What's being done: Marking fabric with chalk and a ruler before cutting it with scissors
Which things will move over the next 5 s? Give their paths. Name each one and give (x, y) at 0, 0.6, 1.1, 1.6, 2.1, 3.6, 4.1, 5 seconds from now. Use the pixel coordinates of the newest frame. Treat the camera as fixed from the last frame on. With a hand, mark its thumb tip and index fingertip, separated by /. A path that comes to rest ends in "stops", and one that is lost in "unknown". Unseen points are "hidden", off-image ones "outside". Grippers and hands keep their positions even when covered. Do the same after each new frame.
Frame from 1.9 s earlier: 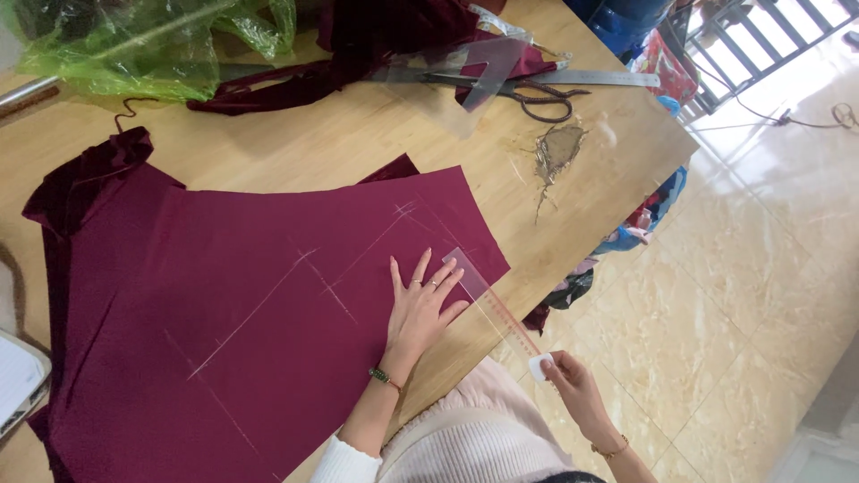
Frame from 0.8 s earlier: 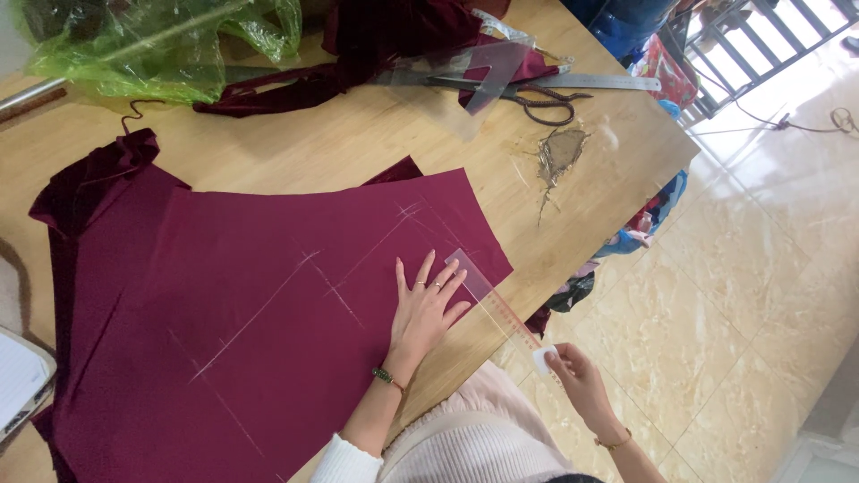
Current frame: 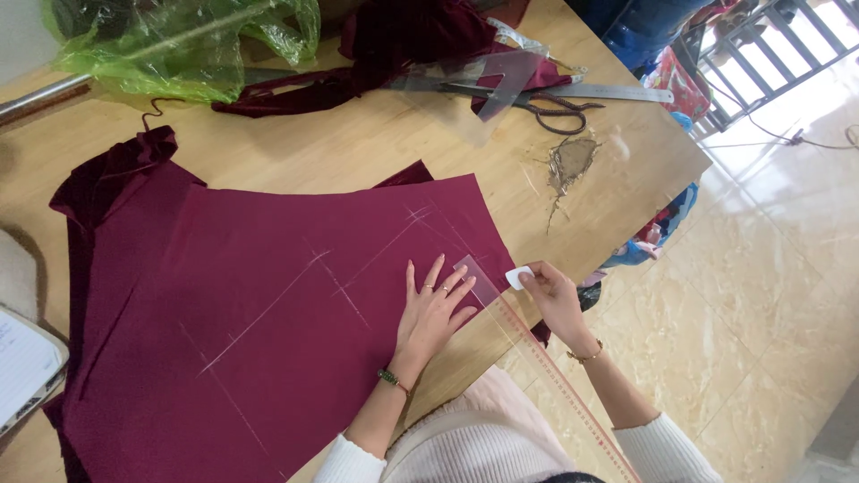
clear plastic straight ruler: (545, 369) (544, 369) (543, 372) (543, 365) (489, 341) (350, 375) (348, 390) (333, 385)
white tailor's chalk: (518, 278) (507, 270) (462, 260) (543, 336) (509, 386) (476, 367) (460, 322) (499, 362)
left hand: (477, 310)/(474, 280) (476, 310)/(475, 282) (482, 309)/(475, 280) (482, 309)/(474, 278) (477, 337)/(450, 314) (384, 364)/(389, 338) (384, 362)/(392, 337) (373, 358)/(379, 331)
right hand: (517, 276)/(516, 274) (507, 269)/(506, 267) (465, 259)/(466, 258) (547, 336)/(545, 328) (511, 377)/(513, 396) (480, 363)/(479, 374) (460, 329)/(460, 318) (501, 364)/(503, 360)

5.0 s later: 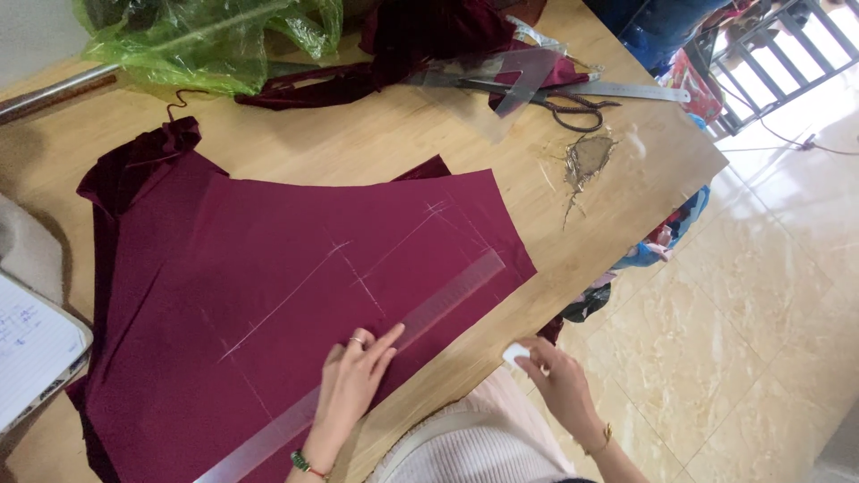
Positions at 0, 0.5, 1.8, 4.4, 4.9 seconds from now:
clear plastic straight ruler: (352, 374) (272, 338) (270, 354) stops
white tailor's chalk: (515, 356) (513, 350) (499, 240) hidden hidden
left hand: (390, 350)/(396, 322) (344, 302)/(317, 270) (432, 318)/(391, 311) outside outside
right hand: (517, 358)/(519, 354) (518, 350)/(517, 351) (504, 235)/(500, 234) unknown

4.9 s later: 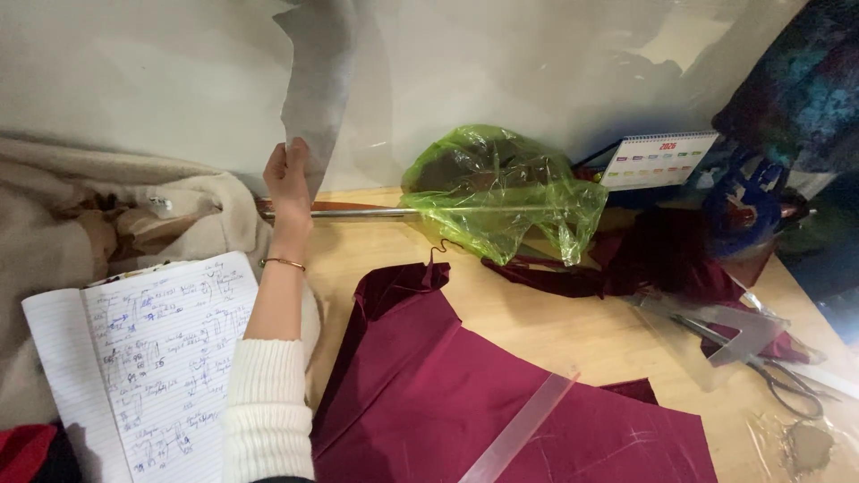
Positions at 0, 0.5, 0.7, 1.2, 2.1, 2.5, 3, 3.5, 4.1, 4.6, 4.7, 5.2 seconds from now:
grey French curve ruler: (319, 81) (412, 269) (507, 442) outside outside outside outside outside outside outside outside outside
left hand: (296, 144)/(306, 161) (480, 347)/(471, 322) outside outside outside outside outside outside outside outside outside outside

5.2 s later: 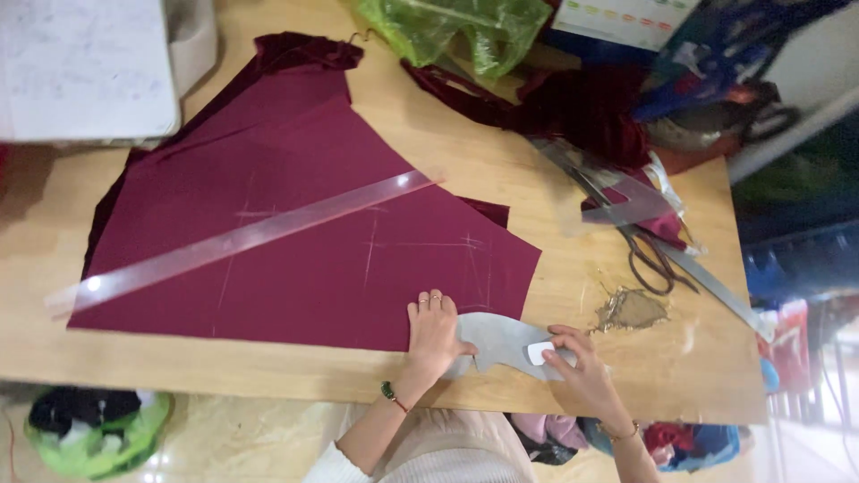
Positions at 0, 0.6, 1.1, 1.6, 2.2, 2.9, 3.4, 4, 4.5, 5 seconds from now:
white tailor's chalk: (540, 353) (508, 407) (499, 243) (483, 221) (502, 209) (505, 208) (507, 209) (508, 210) (505, 219) (502, 228)
grey French curve ruler: (503, 341) (455, 403) (463, 242) (442, 229) (450, 228) (449, 225) (450, 228) (455, 231) (468, 237) (465, 238)
left hand: (477, 352)/(444, 305) (410, 418)/(416, 419) (364, 251)/(371, 225) (392, 261)/(393, 228) (396, 266)/(397, 233) (394, 263)/(391, 230) (393, 265)/(392, 233) (405, 246)/(398, 245) (430, 223)/(428, 228) (430, 222)/(432, 227)
right hand: (546, 353)/(549, 352) (506, 401)/(521, 413) (499, 246)/(506, 245) (484, 221)/(490, 220) (502, 211)/(512, 210) (504, 209)/(511, 209) (507, 210)/(512, 211) (507, 210)/(515, 211) (391, 251)/(395, 253) (409, 263)/(407, 266)

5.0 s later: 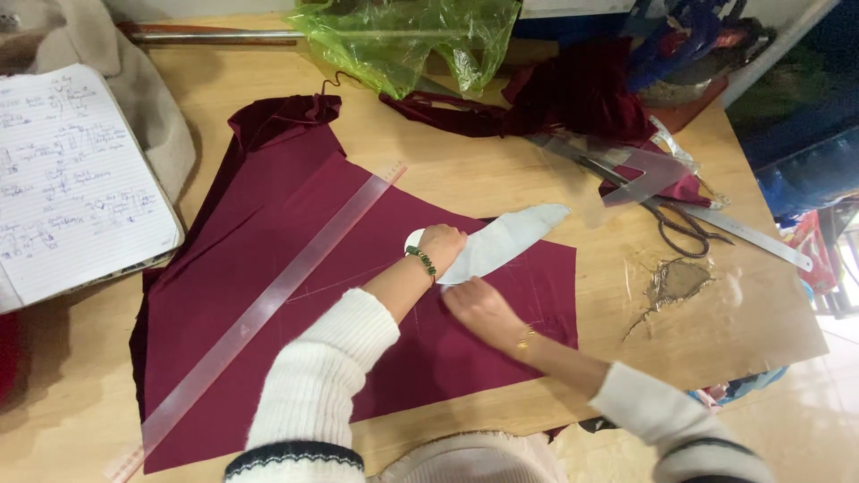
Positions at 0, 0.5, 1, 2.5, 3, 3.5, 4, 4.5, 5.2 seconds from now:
clear plastic straight ruler: (259, 315) (259, 315) (259, 315) (259, 315) (259, 315) (239, 323) (188, 390) (197, 429) (200, 442)
white tailor's chalk: (533, 234) (533, 243) (527, 224) (410, 258) (430, 233) (508, 306) (388, 363) (299, 322) (270, 302)
grey French curve ruler: (490, 246) (489, 243) (482, 245) (510, 151) stops
left hand: (454, 242)/(456, 245) (456, 239)/(460, 241) (435, 249)/(439, 242) (436, 300)/(417, 279) (432, 298)/(415, 278) (264, 307)/(231, 312) (236, 396)/(244, 402) (249, 416)/(233, 386) (256, 422)/(238, 388)
right hand: (454, 296)/(453, 300) (533, 243)/(540, 238) (528, 223)/(531, 220) (412, 261)/(403, 251) (434, 236)/(433, 222) (511, 306)/(509, 293) (395, 357)/(389, 355) (304, 331)/(303, 301) (272, 309)/(271, 287)

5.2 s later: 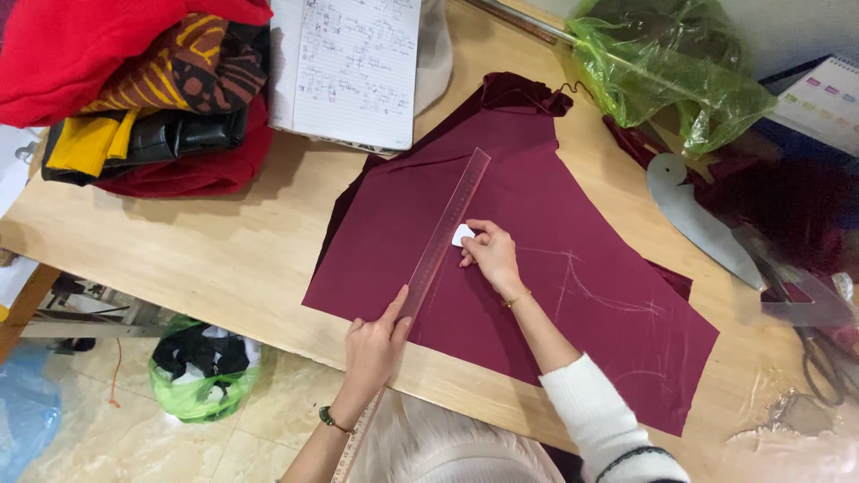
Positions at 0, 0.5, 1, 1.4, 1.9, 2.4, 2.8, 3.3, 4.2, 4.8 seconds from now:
clear plastic straight ruler: (409, 309) (409, 307) (406, 306) (406, 306) (411, 304) (409, 308) (411, 307) (387, 305) (465, 214) (600, 249)
white tailor's chalk: (462, 236) (456, 246) (463, 247) (458, 239) (419, 344) (445, 273) (426, 320) (462, 361) (508, 362) (635, 356)
left hand: (407, 323)/(407, 288) (408, 320)/(406, 287) (403, 320)/(404, 286) (405, 319)/(405, 286) (410, 321)/(407, 287) (406, 325)/(404, 291) (409, 325)/(406, 294) (387, 322)/(380, 291) (486, 272)/(490, 263) (491, 301)/(486, 261)
right hand: (464, 242)/(466, 225) (456, 252)/(459, 237) (466, 253)/(465, 236) (458, 244)/(460, 230) (425, 350)/(414, 332) (448, 279)/(445, 263) (429, 329)/(425, 310) (468, 369)/(459, 346) (517, 363)/(513, 369) (644, 362)/(640, 365)

